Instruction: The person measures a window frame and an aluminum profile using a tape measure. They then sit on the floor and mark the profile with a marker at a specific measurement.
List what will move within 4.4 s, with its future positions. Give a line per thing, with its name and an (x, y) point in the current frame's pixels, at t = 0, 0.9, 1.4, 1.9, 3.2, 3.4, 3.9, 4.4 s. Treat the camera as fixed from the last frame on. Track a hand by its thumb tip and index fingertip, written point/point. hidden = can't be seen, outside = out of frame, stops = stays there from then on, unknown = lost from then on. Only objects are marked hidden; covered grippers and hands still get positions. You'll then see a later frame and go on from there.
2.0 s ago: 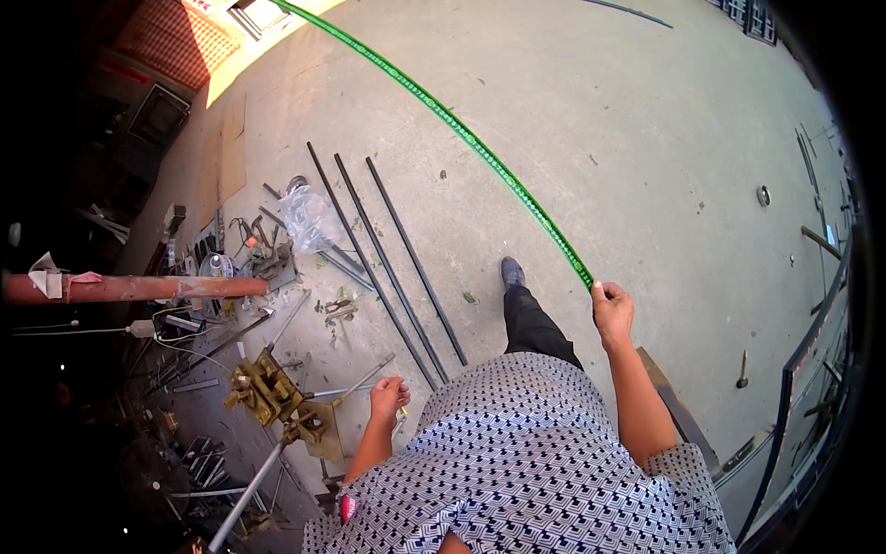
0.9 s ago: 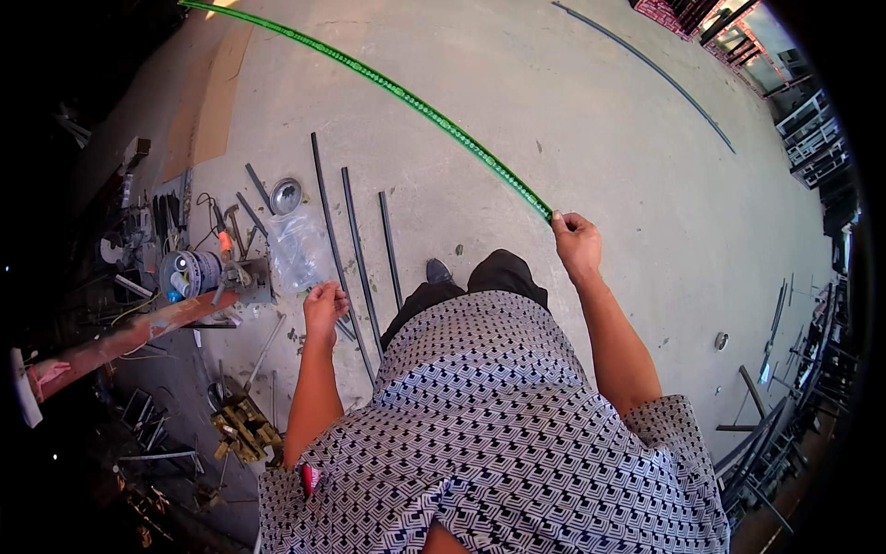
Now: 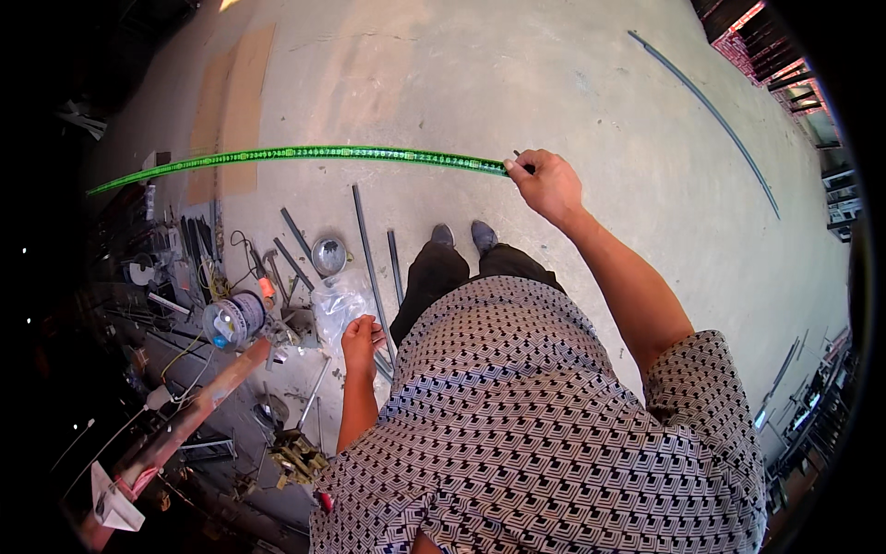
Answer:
green tape measure with black case: (312, 152) (476, 52) (736, 188) (753, 343) (779, 405) (773, 408) (764, 443) (766, 449)
left hand: (369, 321)/(374, 323) (387, 14)/(419, 17) (679, 61)/(679, 80) (778, 279)/(764, 276) (786, 394)/(781, 395) (779, 400)/(775, 400) (769, 438)/(765, 437) (762, 451)/(760, 449)
right hand: (512, 172)/(522, 180) (656, 220)/(650, 234) (721, 355)/(710, 358) (660, 447)/(651, 446) (685, 476)/(679, 476) (684, 475)/(678, 476) (690, 487)/(686, 487) (686, 497)/(682, 498)

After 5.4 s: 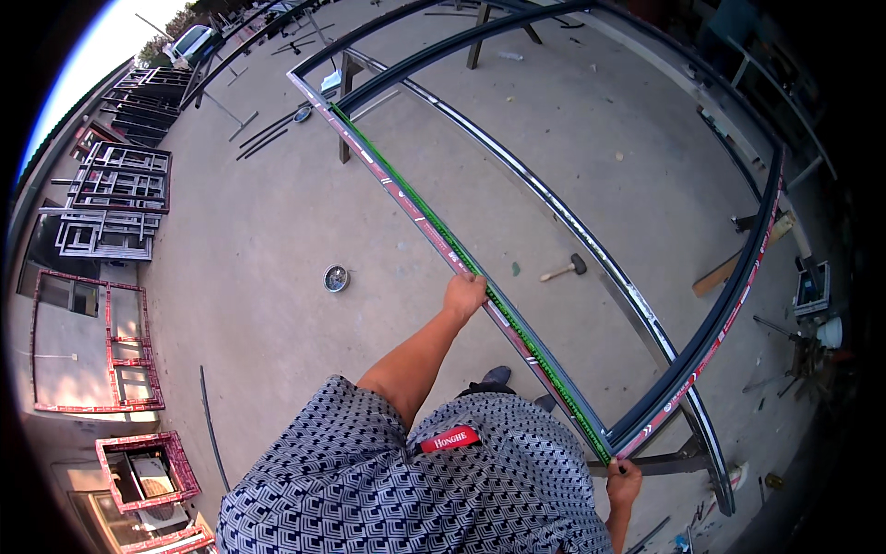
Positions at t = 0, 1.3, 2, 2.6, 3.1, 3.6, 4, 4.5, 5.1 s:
green tape measure with black case: (460, 258) (456, 264) (454, 265) (514, 335) stops
left hand: (480, 279)/(481, 293) (480, 286)/(475, 297) (474, 287)/(469, 299) (463, 274)/(461, 282) (461, 265)/(457, 274) (456, 263)/(451, 272) (453, 264)/(451, 273) (456, 265)/(453, 274) (461, 271)/(459, 279)

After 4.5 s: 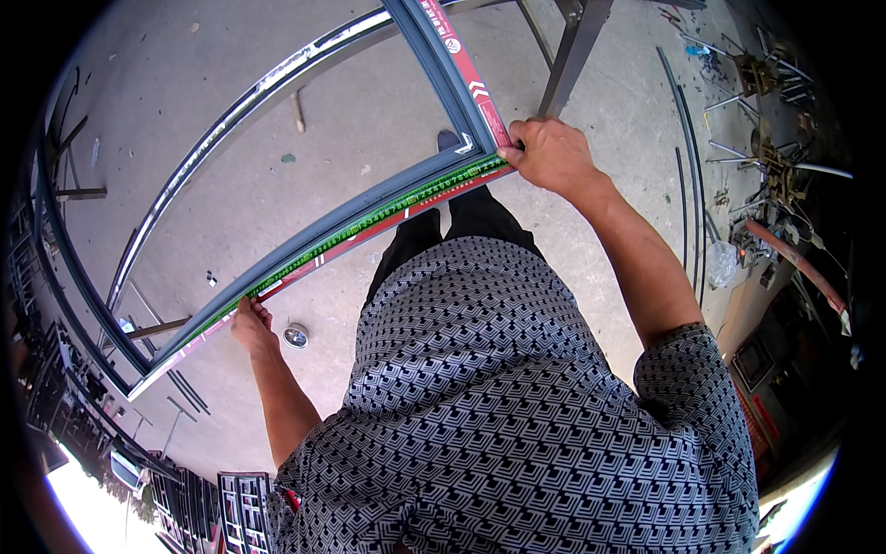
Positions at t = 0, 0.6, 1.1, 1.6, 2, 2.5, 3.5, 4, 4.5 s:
green tape measure with black case: (305, 259) (300, 258) (302, 247) (302, 227) (292, 192) (385, 85) (677, 157) (704, 214) (697, 240)
left hand: (244, 293)/(253, 297) (249, 289)/(256, 292) (242, 282)/(252, 283) (204, 265)/(214, 264) (175, 202)/(187, 196) (324, 23)/(338, 29) (671, 181)/(663, 181) (696, 232)/(690, 233) (689, 248)/(686, 251)
right hand: (507, 151)/(523, 148) (510, 145)/(527, 143) (535, 144)/(553, 142) (529, 167)/(547, 167) (524, 202)/(538, 205) (526, 250)/(528, 256) (462, 329)/(446, 335) (541, 357)/(530, 362) (566, 371)/(556, 376)

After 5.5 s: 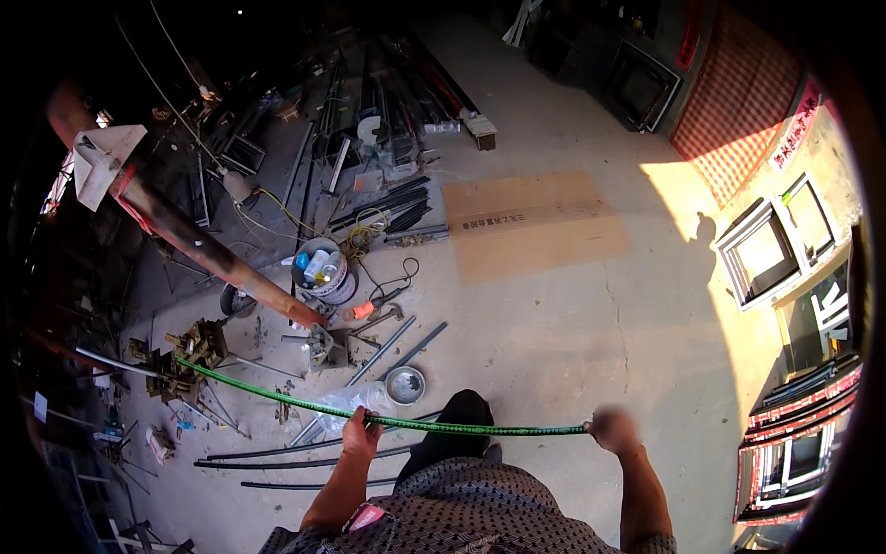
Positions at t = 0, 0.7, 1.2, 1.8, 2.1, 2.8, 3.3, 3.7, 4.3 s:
green tape measure with black case: (381, 420) (408, 307) (437, 236) (444, 182) (433, 166) (433, 133) (417, 121) (409, 123) (422, 124)
left hand: (360, 408)/(363, 413) (382, 319)/(384, 323) (429, 277)/(412, 265) (438, 221)/(423, 216) (433, 203)/(420, 201) (424, 169)/(427, 170) (419, 132)/(427, 139) (437, 116)/(440, 127) (463, 105)/(459, 113)
right hand: (586, 427)/(600, 426) (574, 269)/(589, 269) (544, 179)/(549, 177) (519, 127)/(523, 128) (496, 111)/(499, 112) (450, 92)/(453, 91) (437, 88)/(439, 87) (426, 92)/(428, 91) (420, 97)/(421, 96)

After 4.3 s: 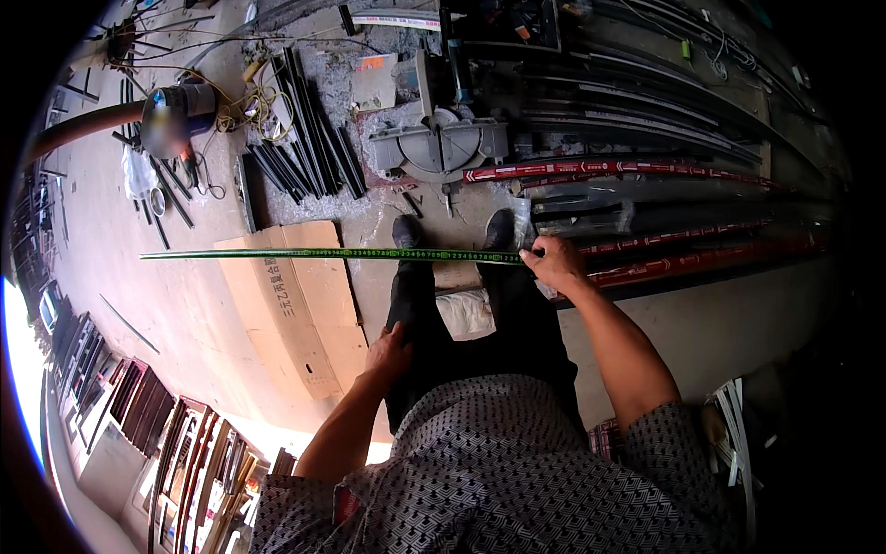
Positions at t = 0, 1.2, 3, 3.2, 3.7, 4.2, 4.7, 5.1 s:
green tape measure with black case: (346, 253) (340, 265) (336, 227) (329, 228) (318, 234) (317, 227) stops
left hand: (408, 345)/(400, 327) (493, 392)/(504, 390) (331, 246)/(326, 241) (323, 288)/(327, 282) (347, 328)/(347, 326) (361, 326)/(361, 329) (367, 302)/(367, 308) (381, 309)/(373, 312)
right hand: (522, 254)/(536, 254) (490, 246)/(503, 247) (447, 199)/(456, 195) (442, 197)/(453, 193) (428, 192)/(438, 187) (434, 187)/(444, 180) (441, 189)/(450, 183) (442, 191)/(452, 186)

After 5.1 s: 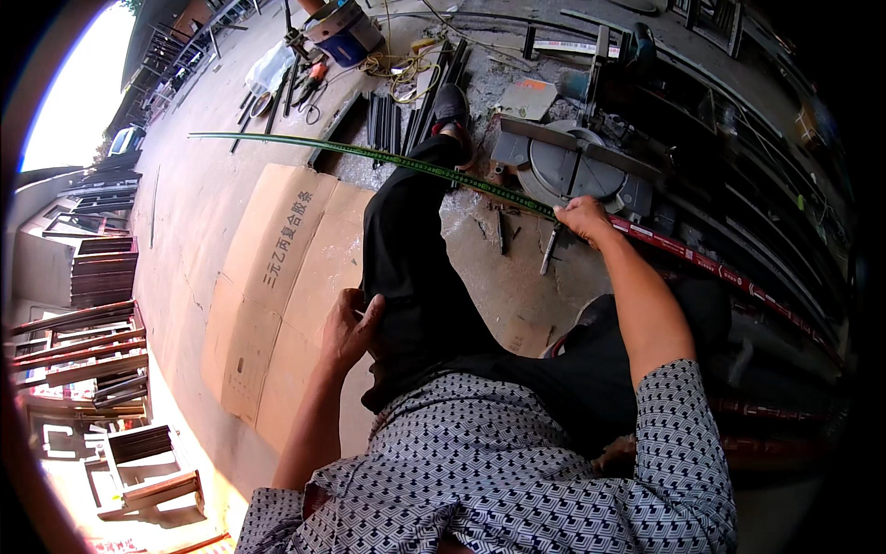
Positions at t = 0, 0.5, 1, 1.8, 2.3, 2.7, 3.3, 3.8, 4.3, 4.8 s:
green tape measure with black case: (388, 158) (377, 160) (368, 164) (495, 225) (499, 223) (486, 224) (493, 224) (492, 224) (496, 221) (497, 218)
left hand: (378, 298)/(363, 304) (372, 327)/(357, 334) (430, 265)/(420, 263) (504, 214)/(495, 209) (505, 198)/(497, 192) (486, 198)/(477, 196) (490, 199)/(480, 198) (493, 200)/(484, 198) stops
right hand: (553, 210)/(566, 217) (553, 212)/(566, 220) (558, 212)/(572, 219) (576, 281)/(587, 288) (571, 284)/(581, 292) (558, 286)/(569, 294) (554, 283)/(563, 289) (553, 282)/(564, 288) (555, 281)/(565, 282) (606, 237)/(599, 248)

